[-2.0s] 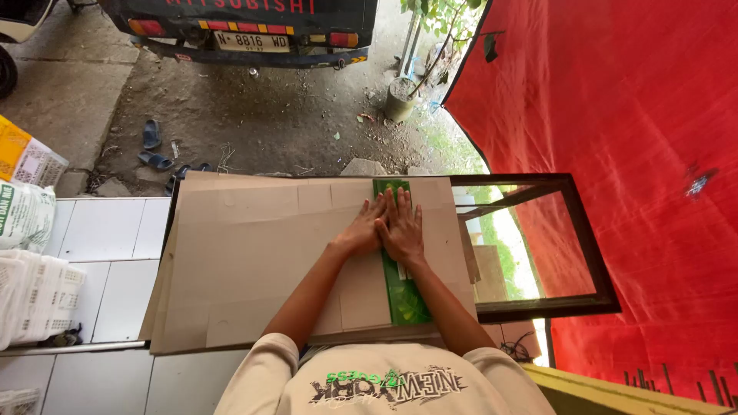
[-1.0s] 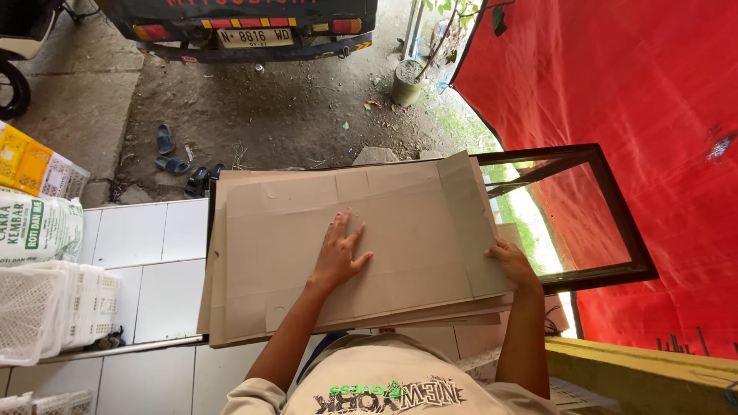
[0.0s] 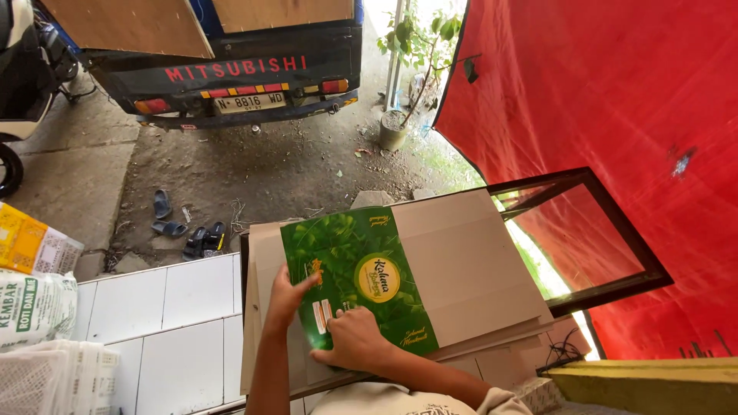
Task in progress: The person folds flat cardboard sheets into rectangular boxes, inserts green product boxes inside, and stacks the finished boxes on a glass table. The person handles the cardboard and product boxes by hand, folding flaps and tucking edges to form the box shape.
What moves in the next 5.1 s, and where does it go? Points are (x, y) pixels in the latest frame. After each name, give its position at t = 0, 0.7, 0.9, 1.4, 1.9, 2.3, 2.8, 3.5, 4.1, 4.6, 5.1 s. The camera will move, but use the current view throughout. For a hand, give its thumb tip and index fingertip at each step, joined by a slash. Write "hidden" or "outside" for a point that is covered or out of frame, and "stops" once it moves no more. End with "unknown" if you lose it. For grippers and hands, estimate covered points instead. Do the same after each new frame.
bundle of green-printed cardboard box blanks: (367, 286) (362, 300) (361, 300) (378, 275) (425, 241) (404, 260) (369, 289) (360, 301) (384, 282) (428, 187) (395, 140)
left hand: (316, 276)/(305, 260) (328, 285)/(297, 269) (327, 289)/(297, 277) (355, 265)/(356, 257) (420, 213)/(423, 204) (355, 256)/(355, 250) (318, 309)/(293, 287) (311, 312)/(292, 293) (355, 266)/(340, 227) (372, 96)/(380, 91) unknown
right hand: (319, 352)/(340, 335) (358, 276)/(372, 235) (357, 277)/(373, 234) (463, 272)/(429, 254) (430, 322)/(439, 311) (465, 313)/(479, 282) (458, 336)/(437, 302) (375, 285)/(386, 239) (431, 253)/(417, 245) (518, 320)/(498, 288) (501, 275)/(534, 241)

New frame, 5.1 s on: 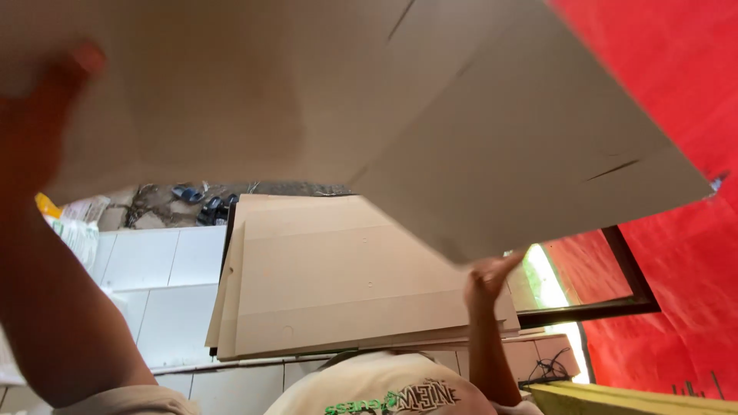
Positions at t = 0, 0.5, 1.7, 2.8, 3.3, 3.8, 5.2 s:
bundle of green-printed cardboard box blanks: (386, 115) (337, 205) (326, 274) (336, 273) (339, 268) (339, 267) (346, 255)
right hand: (475, 273)/(518, 242) (434, 254)/(437, 242) (437, 265)/(445, 251) (453, 284)/(464, 277) (470, 289)/(474, 271) (455, 313)/(449, 294) (425, 289)/(416, 261)

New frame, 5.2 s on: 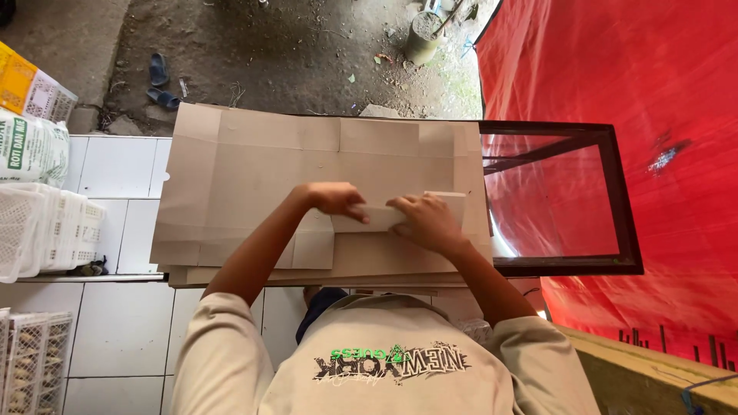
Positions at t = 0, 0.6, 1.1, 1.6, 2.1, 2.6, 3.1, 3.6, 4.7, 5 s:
bundle of green-printed cardboard box blanks: (317, 188) (327, 196) (322, 195) (313, 186) (309, 184) (324, 188) (320, 183) (336, 186) (320, 181) (318, 180)
left hand: (368, 222)/(359, 214) (353, 180)/(356, 172) (308, 279)/(324, 205) (269, 256)/(291, 220) (271, 241)/(292, 223) (291, 252)/(306, 235) (249, 264)/(254, 222) (251, 240)/(253, 220) (247, 214)/(204, 172) (216, 199)/(185, 175)
right hand: (395, 232)/(391, 203) (363, 203)/(366, 174) (357, 213)/(372, 191) (352, 218)/(370, 210) (316, 247)/(309, 229) (320, 193)/(313, 170) (312, 200)/(299, 190) (302, 228)/(298, 225) (248, 201)/(243, 170) (249, 201)/(247, 171)

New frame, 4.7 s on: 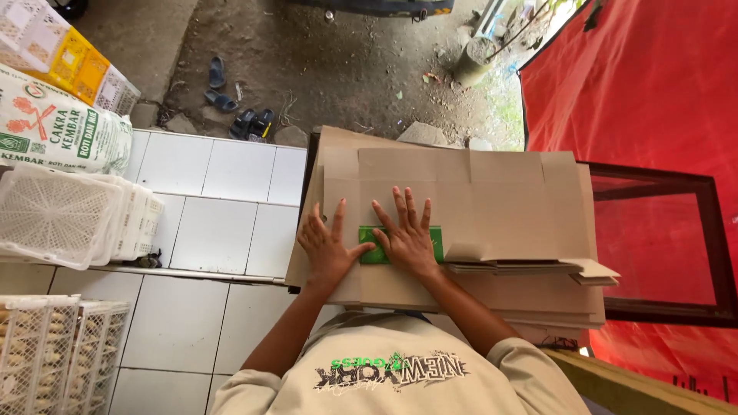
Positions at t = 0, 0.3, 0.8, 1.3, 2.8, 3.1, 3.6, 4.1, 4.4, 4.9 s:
left hand: (371, 243)/(341, 202) (344, 227)/(314, 202) (336, 233)/(337, 235) (322, 238)/(337, 232) (337, 212)/(339, 200) (332, 209)/(336, 198) (333, 208)/(334, 199) (343, 226)/(341, 202) (337, 199)/(333, 174) (372, 190)/(375, 189)
right hand: (375, 232)/(374, 202) (375, 232)/(377, 203) (356, 290)/(357, 263) (348, 242)/(345, 195) (344, 203)/(329, 173) (343, 205)/(340, 196) (357, 252)/(343, 231) (391, 198)/(381, 164) (403, 179)/(396, 165) (402, 184)/(404, 185)

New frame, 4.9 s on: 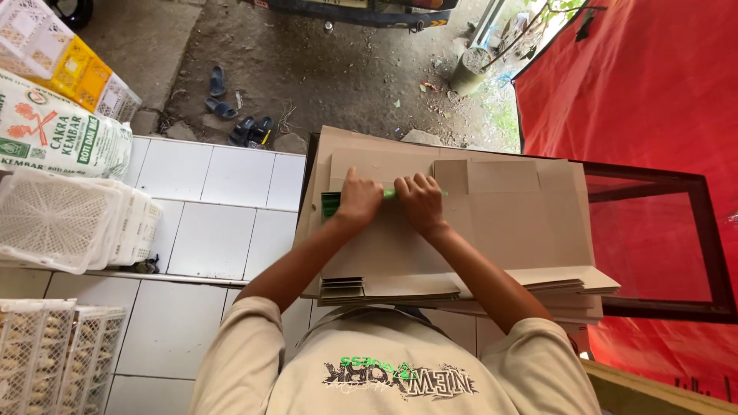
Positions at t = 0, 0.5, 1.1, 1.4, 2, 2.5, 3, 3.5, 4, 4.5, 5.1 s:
bundle of green-printed cardboard box blanks: (455, 234) (458, 242) (460, 255) (460, 256) (462, 243) (460, 245) (440, 243) (440, 252) (440, 259) (446, 269) (440, 256)
left hand: (372, 193)/(375, 193) (371, 227)/(373, 202) (396, 270)/(375, 234) (401, 266)/(373, 236) (380, 200)/(388, 195) (398, 211)/(396, 193) (480, 199)/(468, 161) (482, 217)/(477, 184) (508, 195)/(478, 192) (490, 193)/(469, 190) (466, 210)/(473, 203)
right hand: (402, 187)/(404, 188) (400, 217)/(394, 203) (404, 258)/(397, 227) (435, 219)/(431, 183) (458, 190)/(462, 191) (467, 233)/(456, 213) (509, 209)/(502, 163) (524, 228)/(518, 189) (525, 236)/(517, 201) (525, 242)/(523, 213) (523, 203)/(521, 201)

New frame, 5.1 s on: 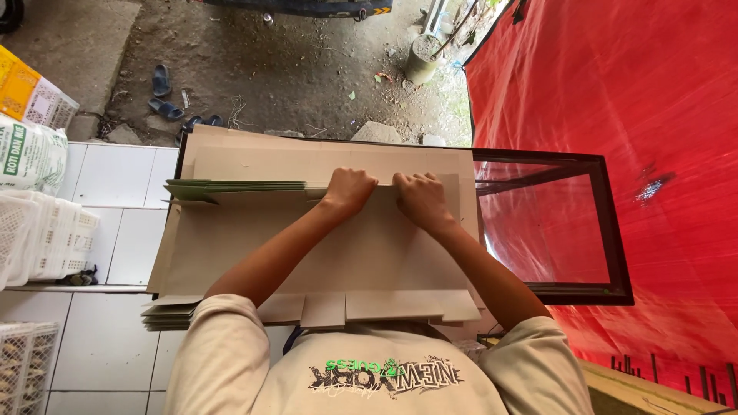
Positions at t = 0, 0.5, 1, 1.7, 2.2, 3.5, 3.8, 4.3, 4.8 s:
bundle of green-printed cardboard box blanks: (325, 248) (324, 249) (322, 250) (330, 247) (318, 242) (313, 249) (314, 252) (322, 234) (322, 232)
left hand: (357, 198)/(365, 191) (369, 209)/(367, 213) (365, 248)/(367, 219) (375, 236)/(366, 230) (360, 194)/(361, 195) (357, 267)/(359, 217) (383, 346)/(406, 312) (352, 293)/(359, 299) (377, 294)/(380, 287)
right hand: (404, 188)/(402, 186) (402, 211)/(404, 214) (394, 255)/(399, 226) (452, 213)/(449, 176) (445, 206)/(443, 174) (417, 240)/(430, 210) (400, 232)/(411, 186) (408, 197)/(414, 191) (416, 189)/(414, 169)

